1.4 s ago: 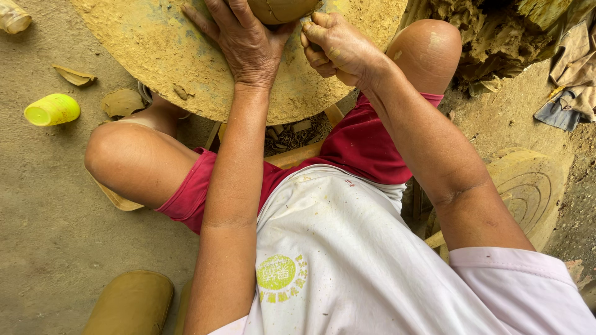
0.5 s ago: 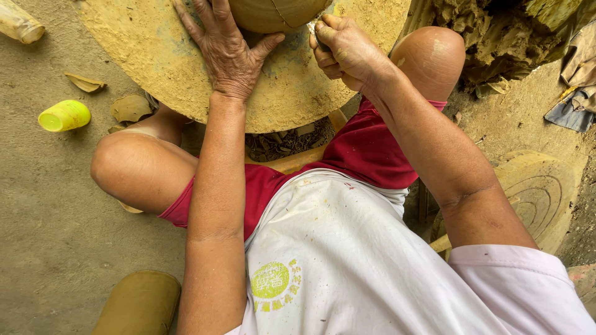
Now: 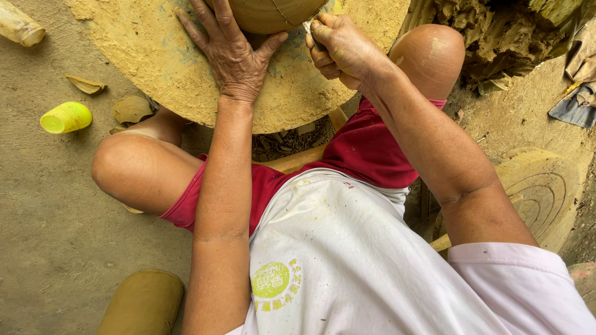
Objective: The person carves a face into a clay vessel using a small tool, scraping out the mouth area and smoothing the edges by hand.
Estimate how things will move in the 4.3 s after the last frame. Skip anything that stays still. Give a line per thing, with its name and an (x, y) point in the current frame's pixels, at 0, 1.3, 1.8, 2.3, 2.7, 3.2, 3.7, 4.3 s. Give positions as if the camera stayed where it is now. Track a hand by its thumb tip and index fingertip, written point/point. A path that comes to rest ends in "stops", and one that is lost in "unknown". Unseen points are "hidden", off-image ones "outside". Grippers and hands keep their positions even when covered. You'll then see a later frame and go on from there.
small metal carving knife: (311, 31) (305, 28) (300, 24) (296, 20) (293, 19) (291, 17) (290, 14) (288, 11)
round clay vessel: (276, 14) (272, 5) (269, 2) outside outside outside outside outside
clay-covered pottery wheel: (265, 51) (259, 45) (259, 38) stops
left hand: (280, 45)/outside (256, 14)/outside (259, 15)/outside (260, 17)/outside (260, 18)/outside (262, 17)/outside stops
right hand: (311, 23)/(312, 40) (308, 20)/(307, 35) (304, 17)/(306, 32) (299, 15)/(300, 26) (296, 15)/(297, 25) (293, 12)/(295, 23) (293, 12)/(296, 19) (291, 10)/(295, 18)

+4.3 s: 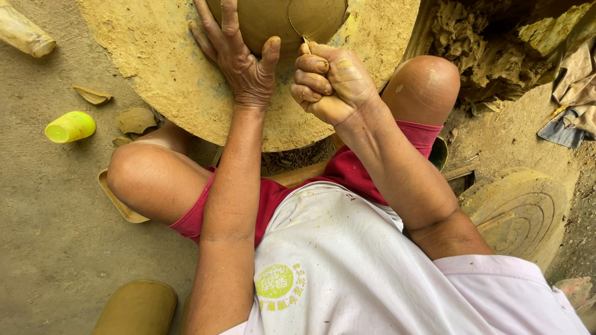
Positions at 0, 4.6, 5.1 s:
round clay vessel: (282, 23) (296, 28) (297, 28)
left hand: (279, 43)/(231, 0) (319, 68)/(292, 41) (319, 66)/(292, 37)

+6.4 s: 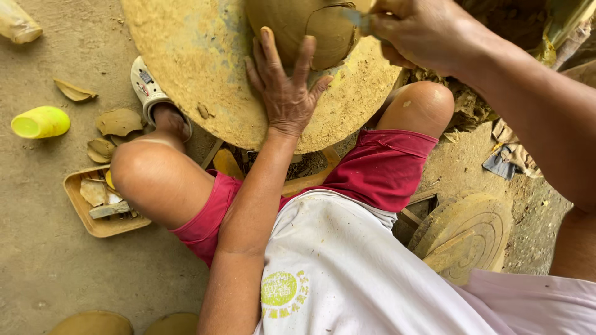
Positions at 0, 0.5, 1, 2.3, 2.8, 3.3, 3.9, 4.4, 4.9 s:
small metal carving knife: (359, 20) (362, 16) (362, 14) hidden hidden hidden (375, 88) (381, 154) (356, 144)
cut-out clay piece: (332, 33) (332, 33) (332, 33) (332, 33) (332, 33) (332, 33) (382, 62) (408, 141) (130, 184)
round clay vessel: (303, 28) (311, 29) (312, 30) (309, 36) (314, 38) (325, 36) (315, 31) stops
clay-covered pottery wheel: (275, 70) (284, 71) (293, 74) stops
left hand: (331, 77)/(304, 40) (321, 72)/(258, 7) (332, 72)/(265, 29) (334, 66)/(264, 24) (333, 70)/(266, 26) (335, 69)/(268, 25) (341, 69)/(312, 34) (340, 135)/(343, 125) (125, 186)/(106, 182)
right hand: (375, 21)/(376, 40) (372, 13)/(371, 29) (370, 11)/(370, 26) (349, 22)/(357, 29) (359, 32)/(355, 21) (371, 50)/(366, 36) (390, 80)/(399, 86) (392, 156)/(391, 152) (362, 148)/(361, 149)

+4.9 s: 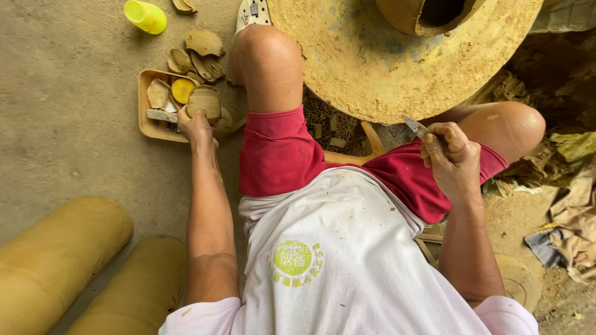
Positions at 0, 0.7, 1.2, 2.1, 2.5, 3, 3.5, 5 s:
small metal carving knife: (419, 130) (411, 162) (513, 111) (474, 60) (459, 42) (453, 45) (446, 55) (421, 41)
round clay vessel: (428, 13) (428, 13) (428, 13) (422, 29) stops
left hand: (198, 105)/(186, 97) (397, 163)/(386, 159) (376, 156)/(392, 112) (400, 26)/outside (400, 22)/outside (396, 22)/outside (399, 27)/outside (398, 30)/outside
right hand: (424, 135)/(422, 137) (419, 165)/(424, 159) (521, 121)/(510, 118) (476, 57)/(481, 35) (473, 58)/(476, 42) (461, 60)/(466, 51) (446, 65)/(438, 80) (425, 45)/(415, 48)

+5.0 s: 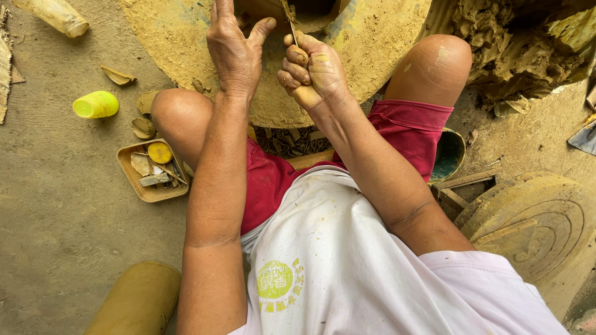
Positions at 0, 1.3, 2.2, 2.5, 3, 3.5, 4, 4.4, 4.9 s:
small metal carving knife: (292, 28) (318, 60) (336, 126) (329, 63) (332, 11) (335, 84) (338, 186) (385, 96) (342, 20)
left hand: (274, 20)/outside (278, 38)/(247, 0) (105, 166)/(107, 179) (120, 160)/(103, 160) (276, 114)/(246, 75) (319, 124)/(308, 126) (322, 190)/(318, 188) (247, 106)/(228, 114) (273, 35)/outside
right hand: (299, 30)/(291, 39) (328, 65)/(320, 76) (346, 126)/(345, 136) (338, 78)/(337, 85) (342, 16)/(337, 27) (325, 129)/(328, 127) (359, 191)/(357, 179) (404, 95)/(401, 104) (356, 20)/(354, 30)

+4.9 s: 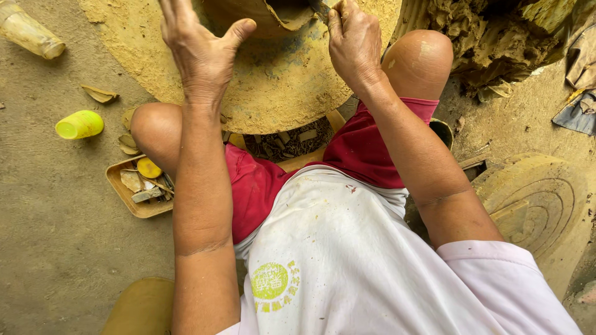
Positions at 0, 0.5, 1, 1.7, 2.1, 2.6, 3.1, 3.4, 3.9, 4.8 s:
small metal carving knife: (320, 11) (312, 24) (305, 39) (288, 35) (285, 33) (286, 34) (285, 32) (283, 30) (274, 15) (291, 188)
round clay vessel: (265, 16) (267, 19) (269, 22) (267, 20) (266, 18) (267, 18) (269, 18) (269, 19) (252, 16) (266, 30)
left hand: (251, 30)/outside (263, 30)/outside (262, 33)/outside (261, 34)/outside (259, 33)/outside (262, 32)/outside (260, 32)/outside (260, 32)/outside (262, 30)/outside (234, 195)/(223, 196)
right hand: (335, 10)/(333, 20) (327, 28)/(322, 41) (311, 43)/(311, 53) (297, 43)/(295, 52) (294, 40)/(291, 48) (291, 37)/(288, 44) (292, 34)/(287, 42) (289, 32)/(286, 40) (279, 17)/(275, 25) (325, 179)/(320, 178)

